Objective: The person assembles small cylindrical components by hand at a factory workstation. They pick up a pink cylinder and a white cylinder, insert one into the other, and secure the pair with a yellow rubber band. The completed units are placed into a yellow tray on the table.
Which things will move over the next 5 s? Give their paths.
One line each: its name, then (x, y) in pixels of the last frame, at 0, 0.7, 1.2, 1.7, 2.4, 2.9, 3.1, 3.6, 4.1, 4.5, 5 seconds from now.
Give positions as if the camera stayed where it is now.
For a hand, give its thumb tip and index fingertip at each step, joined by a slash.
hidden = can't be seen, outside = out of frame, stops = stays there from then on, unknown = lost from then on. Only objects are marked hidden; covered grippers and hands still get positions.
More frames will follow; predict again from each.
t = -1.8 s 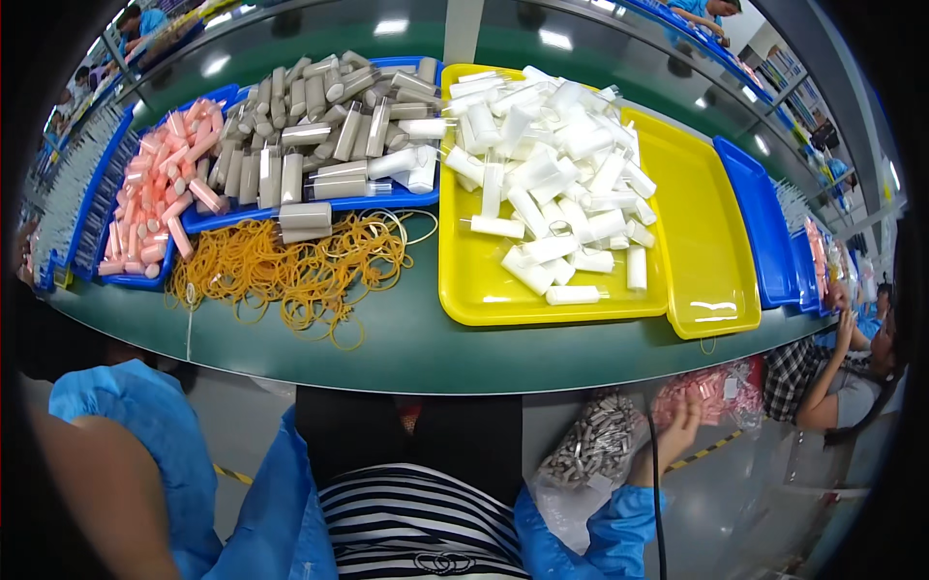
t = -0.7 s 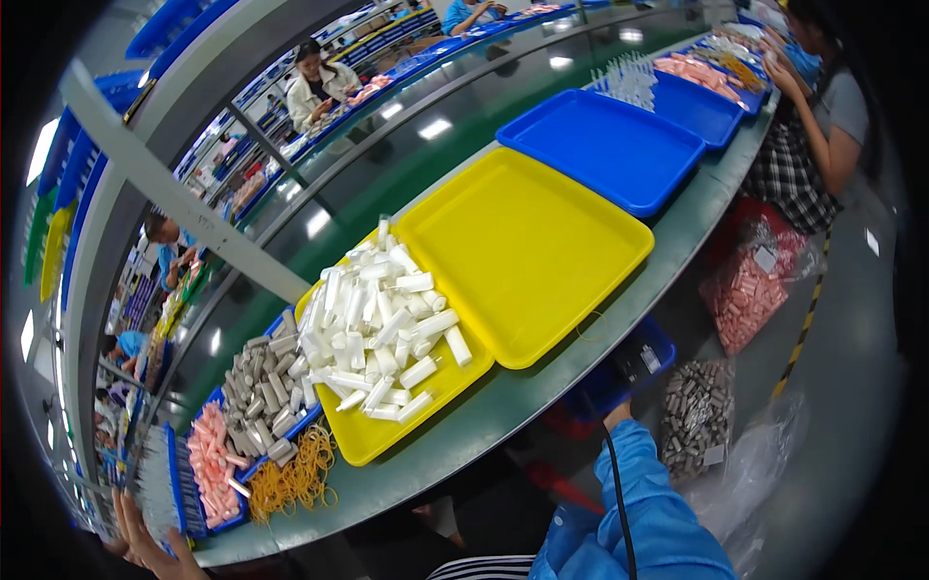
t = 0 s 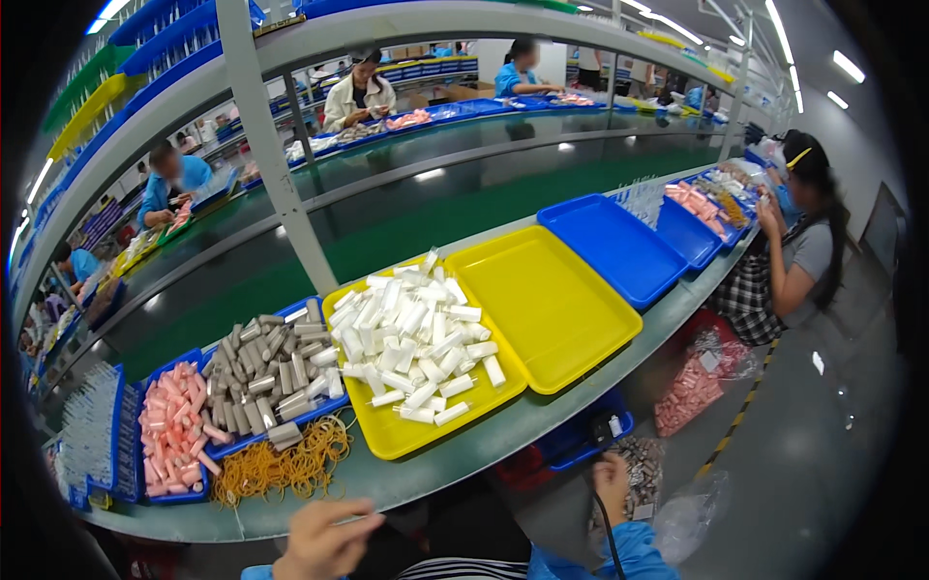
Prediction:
empty yellow tray: (544, 304) (544, 304) (544, 304) (550, 302) (568, 254) (560, 257) (553, 259) (532, 261) (519, 254) (518, 264) (521, 277)
empty blue tray: (613, 248) (613, 248) (622, 248) (634, 249) (682, 323) (467, 253) (467, 253) hidden hidden hidden hidden
left hand: (366, 528)/(374, 513) (318, 498)/(321, 485) (479, 470)/(492, 447) (574, 397)/(571, 389) (596, 318)/(584, 313) (586, 350)/(566, 331) (562, 353)/(550, 334) (566, 353)/(543, 338) (416, 371)/(411, 347) (316, 504)/(310, 478) (300, 530)/(288, 511)
right hand: (600, 467)/(613, 453) (621, 436)/(617, 425) (659, 294)/(660, 300) (694, 304)/(689, 308) (701, 395)/(718, 384) (619, 331)/(616, 332) (605, 372)/(615, 357) (596, 390)/(602, 380) (633, 318)/(634, 315) (450, 221)/(448, 208) (523, 287)/(525, 282)

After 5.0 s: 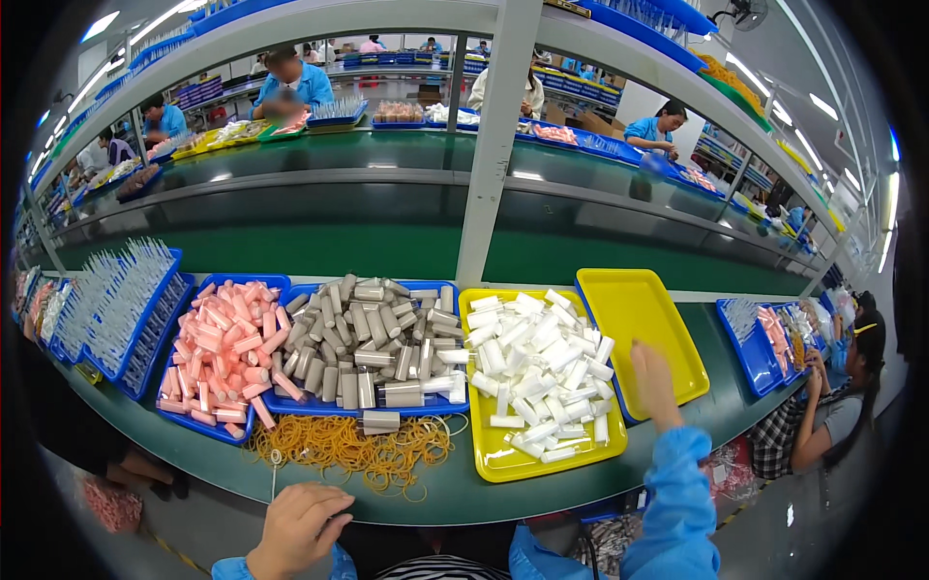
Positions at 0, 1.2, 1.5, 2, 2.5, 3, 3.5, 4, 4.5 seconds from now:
blue tray of grey cylinders: (370, 348) (370, 348) (370, 348) (370, 348) (370, 348) (370, 348) (408, 347) (402, 352) (404, 355)
blue tray of pink cylinders: (225, 355) (225, 355) (240, 349) (240, 354) (232, 357) (221, 337) stops
left hand: (353, 520)/(353, 501) (229, 477)/(225, 472) (199, 311)/(188, 295) (193, 291)/(202, 309) (182, 294)/(193, 311) (366, 247)/(369, 242) (429, 287)/(429, 281) (442, 292)/(438, 287) (449, 290)/(442, 271)
right hand: (635, 355)/(633, 349) (622, 396)/(626, 378) (647, 361)/(649, 348) (625, 381)/(628, 365) (626, 381)/(628, 368) (628, 400)/(631, 378) (619, 413)/(629, 382) (623, 416)/(632, 385) (628, 410)/(636, 376)

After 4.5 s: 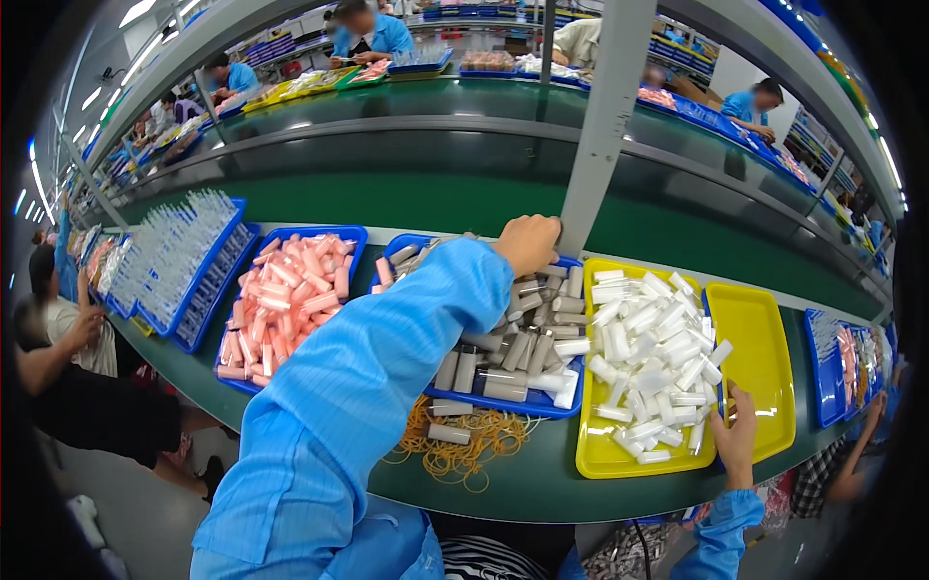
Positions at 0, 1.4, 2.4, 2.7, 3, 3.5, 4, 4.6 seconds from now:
blue tray of grey cylinders: (501, 331) (483, 318) stops
blue tray of pink cylinders: (287, 304) (327, 318) (318, 302) stops
pile of yellow rubber bands: (462, 438) (462, 438) (429, 423) (455, 436) (486, 438) (499, 438) stops
bundle of grey cylinders: (449, 432) (449, 432) (491, 400) (503, 391) (499, 390) stops
pink cylinder: (340, 389) (340, 389) (365, 392) (394, 405) (403, 408) stops
left hand: (554, 260)/(547, 237) (283, 238)/(286, 261) (406, 430)/(400, 403) (440, 449)/(441, 431) (467, 448)/(468, 426) (461, 446)/(467, 421) (524, 467)/(509, 418) (504, 442)/(504, 427)
right hand: (716, 417)/(731, 382) (572, 424)/(568, 413) (470, 432)/(458, 408) (488, 441)/(480, 422) (527, 446)/(527, 406) (563, 450)/(564, 394) (505, 440)/(523, 395) (561, 449)/(548, 391)

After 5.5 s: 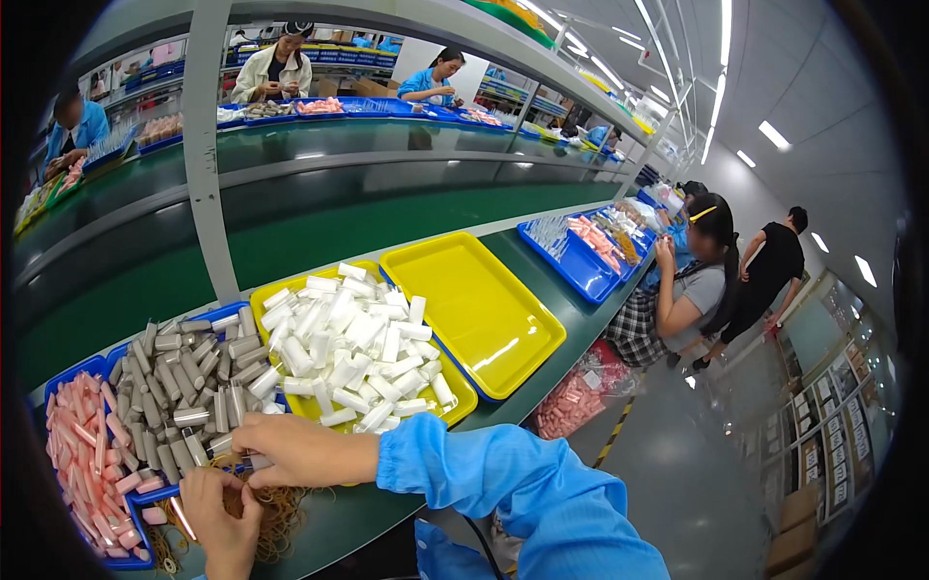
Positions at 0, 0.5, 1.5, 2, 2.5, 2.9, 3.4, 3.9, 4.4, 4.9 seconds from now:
pile of yellow rubber bands: (269, 510) (267, 501) (264, 502) (264, 502) (264, 502) (264, 502) (264, 502) (264, 502) (277, 504) (274, 490)
left hand: (242, 495)/(232, 493) (256, 504)/(251, 497) (264, 508)/(259, 496) (261, 506)/(253, 500) (263, 508)/(257, 505) (250, 512)/(254, 501) (250, 515)/(254, 510) (176, 571)/(162, 560) (146, 569)/(142, 564) (137, 563)/(129, 552)
right hand: (259, 482)/(245, 450) (231, 407)/(238, 392) (145, 418)/(138, 381) (139, 415)/(131, 371) (149, 418)/(141, 378) (151, 407)/(145, 369) (165, 413)/(163, 382) (214, 480)/(185, 465) (183, 548)/(164, 548) (191, 564)/(155, 549)

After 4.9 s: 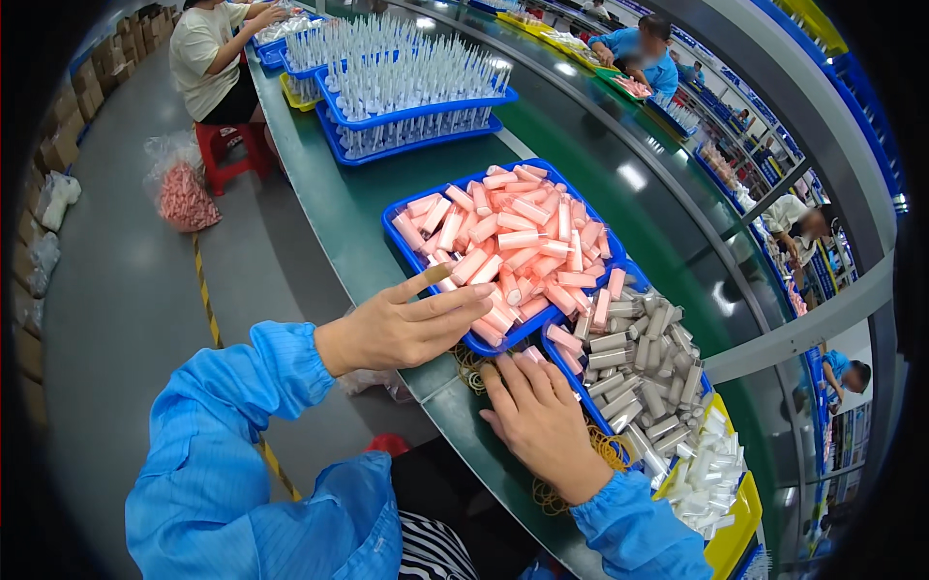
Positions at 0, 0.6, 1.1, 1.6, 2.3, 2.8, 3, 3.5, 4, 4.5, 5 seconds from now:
pile of yellow rubber bands: (573, 471) (569, 462) (554, 449) (568, 459) (566, 453) (569, 468) (572, 475) (567, 463) (558, 461) (588, 477) (588, 477)
pink cylinder: hidden hidden (615, 431) (631, 447) hidden hidden hidden hidden (627, 453) stops
left hand: (449, 327)/(467, 322) (440, 322)/(453, 319) (421, 322)/(441, 316) (545, 435)/(559, 393) (535, 435)/(553, 426) (561, 411)/(565, 379) (555, 436)/(567, 423) (514, 419)/(540, 407) (502, 461)/(513, 428) (442, 363)/(443, 353) (514, 450)/(518, 444)
right hand: (490, 412)/(496, 368) (495, 371)/(497, 365) (551, 448)/(550, 431) (568, 469)/(568, 448) (581, 473)/(586, 443) (587, 402)/(597, 394) (588, 405)/(598, 393) (576, 407)/(581, 387) (541, 461)/(553, 427) (540, 400)/(537, 382) (545, 375)/(545, 361)

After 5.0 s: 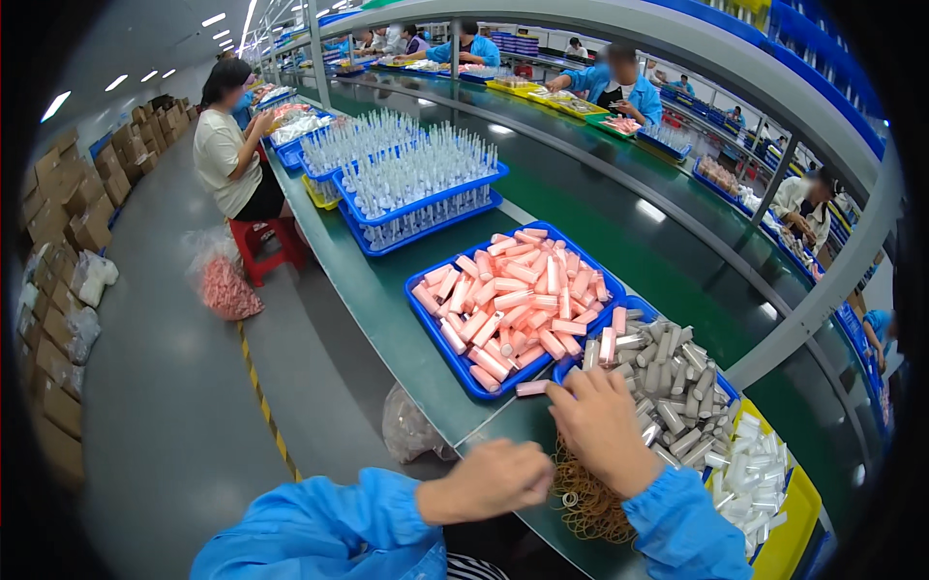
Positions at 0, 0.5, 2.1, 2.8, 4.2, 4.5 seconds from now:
pink cylinder: (533, 387) (533, 387) (698, 411) (658, 434) stops
left hand: (541, 481)/(543, 474) (486, 401)/(486, 386) (487, 520)/(494, 513) (520, 549)/(516, 546) (451, 384)/(454, 378) (383, 210)/(381, 208)
right hand: (561, 410)/(559, 398) (641, 511)/(646, 488) (699, 427)/(706, 407) outside/(608, 574) outside outside/(600, 579)

